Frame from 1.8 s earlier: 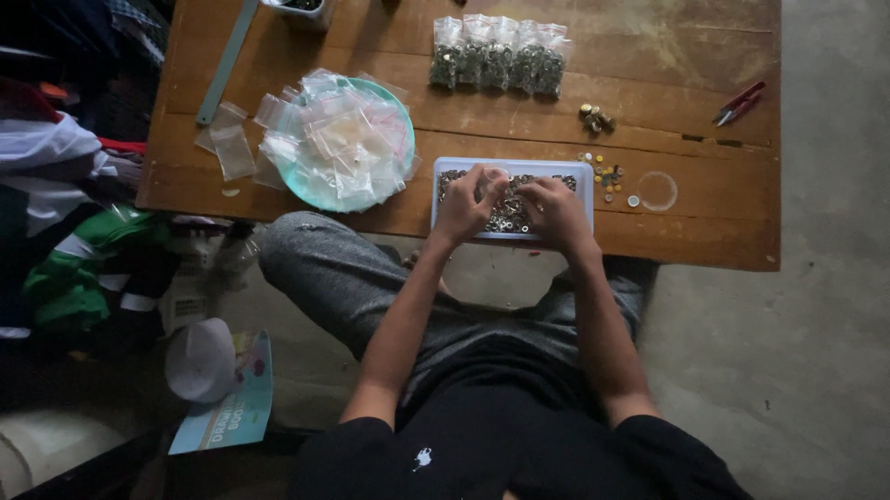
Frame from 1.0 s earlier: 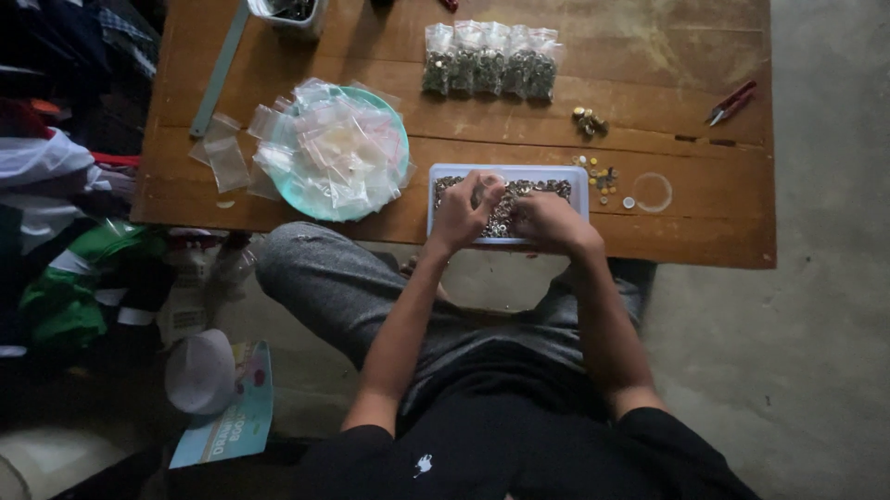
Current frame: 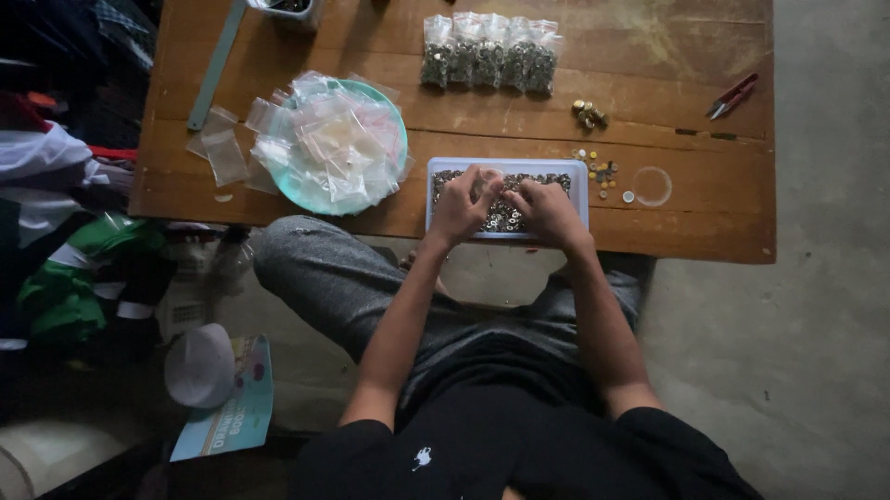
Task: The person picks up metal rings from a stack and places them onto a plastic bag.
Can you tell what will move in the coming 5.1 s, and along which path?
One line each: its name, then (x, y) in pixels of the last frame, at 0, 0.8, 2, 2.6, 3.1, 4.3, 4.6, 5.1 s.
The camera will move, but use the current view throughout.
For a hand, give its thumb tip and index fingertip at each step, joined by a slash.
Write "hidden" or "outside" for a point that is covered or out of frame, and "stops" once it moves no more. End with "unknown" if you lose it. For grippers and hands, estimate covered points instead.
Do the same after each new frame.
small clear plastic zip bag: (485, 182) (483, 180) (486, 180) (490, 167) (488, 172) (503, 182) (458, 176) (453, 171)
left hand: (511, 178)/(490, 186) (506, 176)/(491, 177) (507, 179)/(494, 176) (504, 156)/(502, 152) (506, 169)/(498, 164) (518, 184)/(511, 178) (462, 162)/(463, 160) (456, 158)/(461, 158)
right hand: (508, 197)/(520, 207) (507, 190)/(523, 206) (514, 187)/(522, 203) (511, 194)/(504, 175) (524, 190)/(511, 175) (527, 172)/(522, 143) (494, 191)/(502, 159) (487, 208)/(487, 195)

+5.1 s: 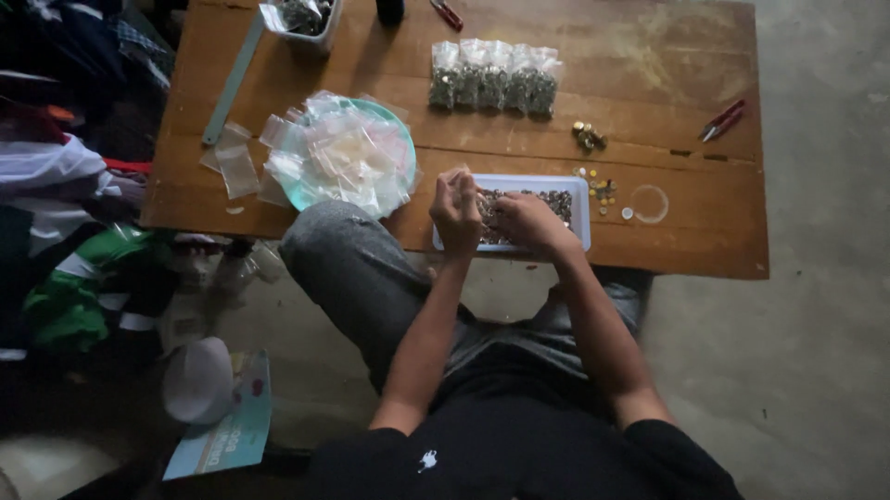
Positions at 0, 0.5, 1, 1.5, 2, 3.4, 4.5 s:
small clear plastic zip bag: (460, 187) (491, 189) (495, 194) (497, 195) stops
left hand: (463, 175)/(467, 174) (506, 179)/(495, 188) (513, 182)/(496, 192) (512, 187)/(499, 194) (514, 190)/(499, 196) (517, 193)/(504, 196) (513, 195)/(514, 190)
right hand: (492, 224)/(491, 211) (508, 198)/(522, 221) (509, 197)/(520, 206) (514, 201)/(512, 193) (512, 194)/(515, 185) (511, 195)/(515, 191) (511, 216)/(512, 207)

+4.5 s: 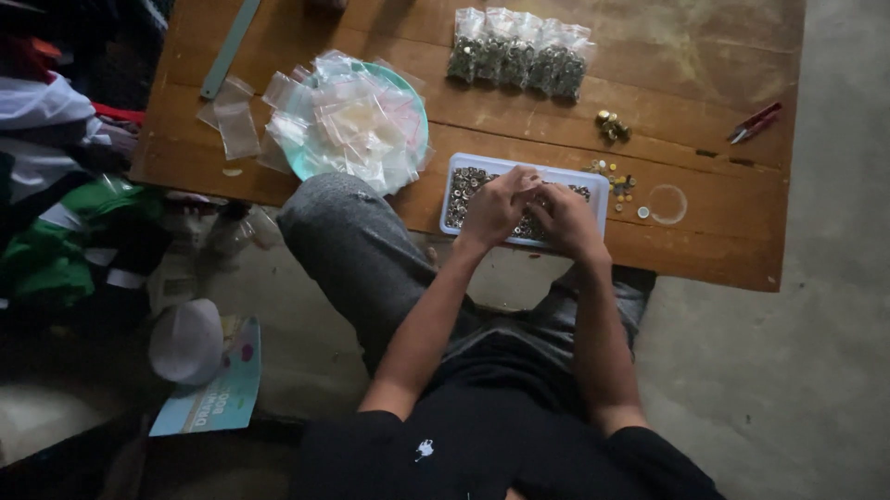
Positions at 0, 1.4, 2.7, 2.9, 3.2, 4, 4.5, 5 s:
small clear plastic zip bag: (524, 185) (534, 195) (523, 187) (523, 189) (524, 190) (529, 191) (538, 199) (539, 199)
left hand: (536, 183)/(538, 178) (549, 198)/(533, 199) (537, 177)/(530, 193) (547, 186)/(530, 197) (557, 195)/(535, 191) (552, 194)/(536, 180) (542, 216)/(535, 197) (549, 214)/(536, 200)
right hand: (529, 205)/(531, 195) (565, 184)/(561, 178) (538, 201)/(538, 200) (535, 203)/(538, 196) (541, 196)/(539, 190) (546, 195)/(547, 189) (554, 194)/(556, 185) (567, 193)/(561, 184)

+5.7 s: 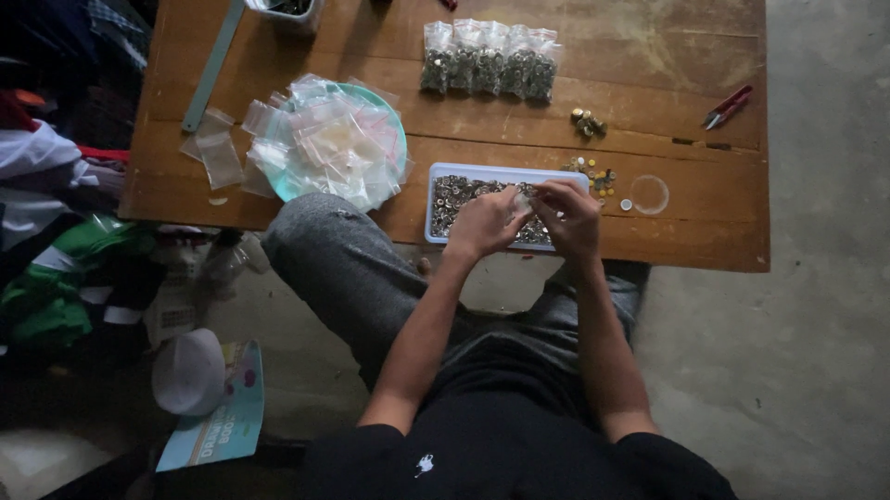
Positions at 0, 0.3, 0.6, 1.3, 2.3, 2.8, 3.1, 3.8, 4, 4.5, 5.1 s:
small clear plastic zip bag: (519, 203) (518, 205) (519, 203) (516, 202) (488, 175) (490, 178) (499, 187) (516, 205) (518, 204) (494, 192) (487, 185)
left hand: (528, 220)/(512, 210) (529, 219)/(513, 209) (533, 215)/(512, 206) (537, 210)/(519, 202) (513, 188)/(495, 159) (513, 190)/(498, 158) (522, 190)/(516, 176) (531, 214)/(516, 201) (537, 219)/(523, 204) (524, 196)/(514, 184) (510, 179)/(494, 171)
right hand: (531, 201)/(536, 186) (526, 203)/(525, 196) (532, 198)/(528, 200) (536, 201)/(530, 192) (513, 204)/(513, 195) (527, 197)/(526, 186) (527, 198)/(524, 188) (541, 195)/(548, 182) (539, 200)/(542, 193) (501, 227)/(503, 206) (512, 205)/(509, 197)

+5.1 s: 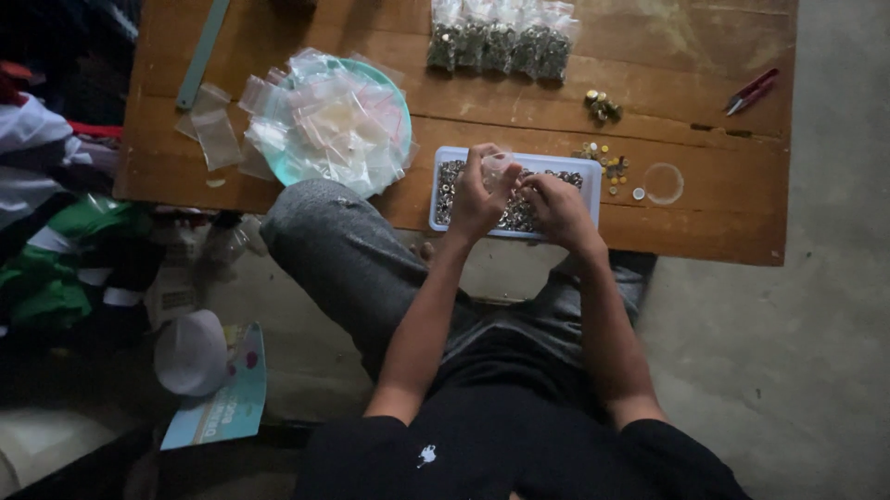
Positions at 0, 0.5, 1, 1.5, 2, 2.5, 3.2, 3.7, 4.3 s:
small clear plastic zip bag: (496, 171) (496, 169) (517, 178) (505, 175) (492, 166) (510, 175) (515, 179) (508, 177) (516, 182)
left hand: (522, 165)/(505, 157) (522, 164)/(506, 156) (535, 183)/(525, 168) (528, 174)/(516, 170) (516, 158)/(501, 154) (533, 170)/(517, 166) (531, 177)/(525, 169) (520, 169)/(515, 162) (532, 181)/(524, 174)
right hand: (522, 192)/(519, 184) (527, 186)/(522, 180) (527, 173)/(529, 161) (530, 199)/(529, 191) (511, 216)/(510, 201) (540, 175)/(530, 165) (530, 203)/(528, 193) (516, 198)/(514, 175) (543, 184)/(529, 169)

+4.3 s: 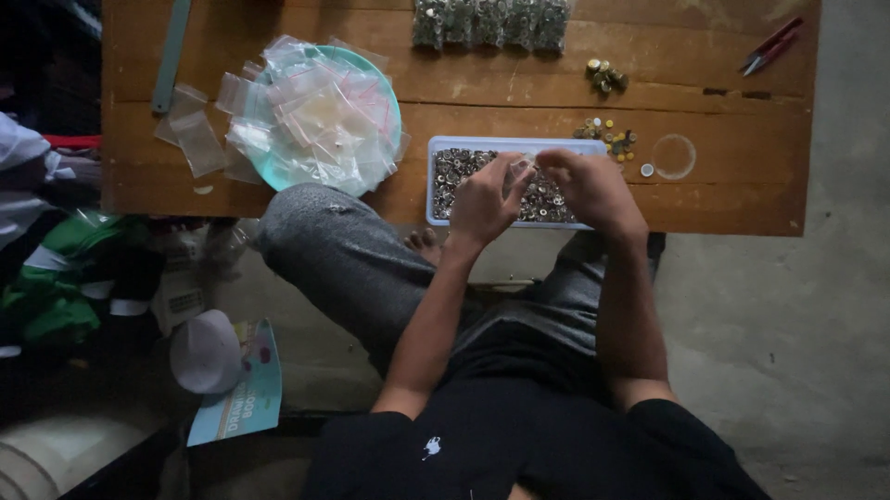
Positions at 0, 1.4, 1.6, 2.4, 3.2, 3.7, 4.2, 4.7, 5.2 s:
small clear plastic zip bag: (517, 175) (486, 172) (491, 173) (515, 183) (490, 164) (506, 172) (522, 180) (524, 184) (518, 175)
left hand: (535, 174)/(526, 165) (498, 163)/(500, 159) (507, 167)/(498, 152) (526, 199)/(532, 167) (515, 168)/(501, 141) (533, 179)/(519, 160) (542, 190)/(530, 166) (544, 193)/(532, 173) (539, 183)/(524, 165)
right hand: (547, 175)/(532, 159) (545, 201)/(537, 194) (526, 197)/(522, 190) (540, 181)/(529, 170) (531, 215)/(535, 193) (545, 190)/(532, 184) (540, 170)/(528, 159) (542, 170)/(537, 161) (535, 195)/(537, 184)

